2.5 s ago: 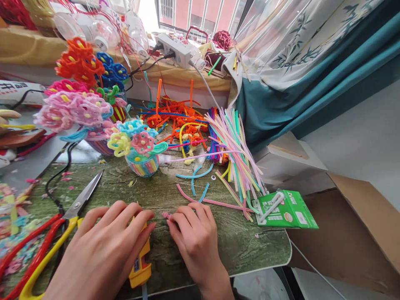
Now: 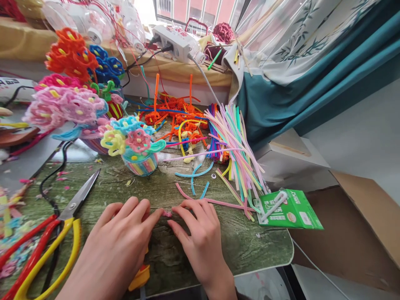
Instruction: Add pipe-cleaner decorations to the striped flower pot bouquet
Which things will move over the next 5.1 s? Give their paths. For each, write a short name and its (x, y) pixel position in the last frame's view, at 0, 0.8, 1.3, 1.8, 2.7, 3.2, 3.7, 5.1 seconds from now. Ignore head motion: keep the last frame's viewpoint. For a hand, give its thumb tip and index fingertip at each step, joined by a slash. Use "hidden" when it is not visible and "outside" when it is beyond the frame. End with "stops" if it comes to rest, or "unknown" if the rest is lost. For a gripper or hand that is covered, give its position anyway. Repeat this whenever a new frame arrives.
pink pipe-cleaner strand: (184, 194) (184, 194) (184, 194) (184, 194) (184, 194) (184, 194) (185, 181) (87, 235)
left hand: (135, 227)/(160, 213) (135, 233)/(160, 215) (148, 217)/(160, 221) (146, 213)/(160, 219) (144, 217)/(161, 216) unknown
right hand: (172, 216)/(172, 213) (169, 216)/(170, 220) (169, 214)/(170, 218) (168, 213)/(170, 215) (168, 218)/(170, 213) (199, 199)/(195, 203) (184, 186)/(179, 189) (75, 253)/(117, 225)

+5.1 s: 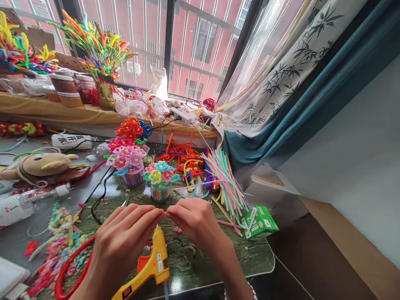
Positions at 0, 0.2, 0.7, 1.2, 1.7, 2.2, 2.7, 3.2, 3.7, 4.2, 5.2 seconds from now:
pink pipe-cleaner strand: (164, 213) (163, 213) (156, 215) (151, 214) (152, 214) (152, 217) (164, 247) (157, 256) (161, 258) (168, 251) (162, 222)
left hand: (159, 218)/(161, 216) (156, 221)/(159, 217) (144, 223)/(150, 218) (139, 223)/(144, 220) (137, 223)/(142, 221) (139, 226)/(144, 223) (135, 232)/(148, 225) (142, 231)/(148, 228) (143, 228)/(150, 225) (147, 229)/(153, 230) (154, 241)/(155, 236)
right hand: (166, 215)/(168, 217) (166, 215)/(169, 219) (161, 217)/(160, 217) (156, 218)/(154, 216) (160, 218)/(154, 220) (156, 227)/(149, 225) (149, 227)/(151, 233) (142, 236)/(150, 234) (147, 231)/(152, 235) (151, 233)/(152, 239) (157, 224)/(157, 231)

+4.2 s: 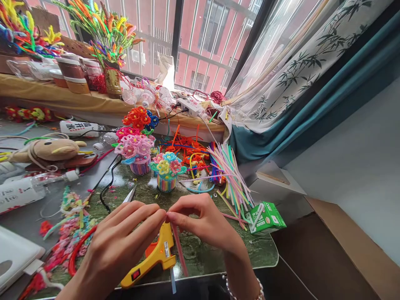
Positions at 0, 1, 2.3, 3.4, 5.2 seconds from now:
pink pipe-cleaner strand: (176, 238) (171, 211) (169, 207) (170, 222) (162, 223)
left hand: (157, 217)/(163, 218) (164, 228)/(164, 223) (163, 222)/(166, 221) (164, 230)/(166, 234) (154, 230)/(162, 230)
right hand: (162, 220)/(162, 226) (168, 212)/(166, 219) (162, 213)/(165, 212) (165, 242)/(171, 230) (158, 239)/(163, 231)

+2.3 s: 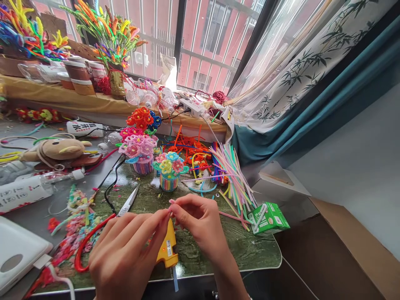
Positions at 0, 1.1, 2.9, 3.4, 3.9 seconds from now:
pink pipe-cleaner strand: (172, 205) (173, 220) (166, 221) (168, 228) (169, 233)
left hand: (166, 220)/(169, 219) (167, 227)/(169, 231) (157, 227)/(166, 228) (152, 228)/(156, 237) (157, 228)/(160, 232)
right hand: (165, 211)/(168, 210) (168, 239)/(174, 228) (161, 236)/(166, 229) (167, 235)/(169, 232) (171, 244)/(174, 239)

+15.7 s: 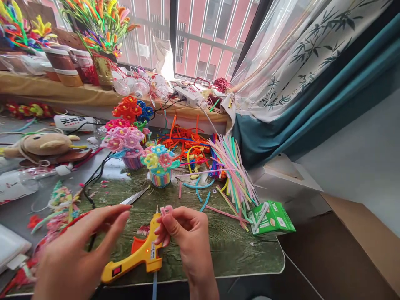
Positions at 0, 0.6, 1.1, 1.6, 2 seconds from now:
pink pipe-cleaner strand: (166, 212) (143, 222) (147, 218) (150, 219) (153, 218)
left hand: (129, 222)/(127, 213) (142, 226)/(143, 229) (145, 229)/(143, 221) (143, 226)/(145, 221) (147, 223)/(149, 218)
right hand: (162, 215)/(158, 225) (140, 221)/(142, 226) (146, 215)/(146, 226) (150, 214)/(148, 223) (153, 215)/(150, 223)

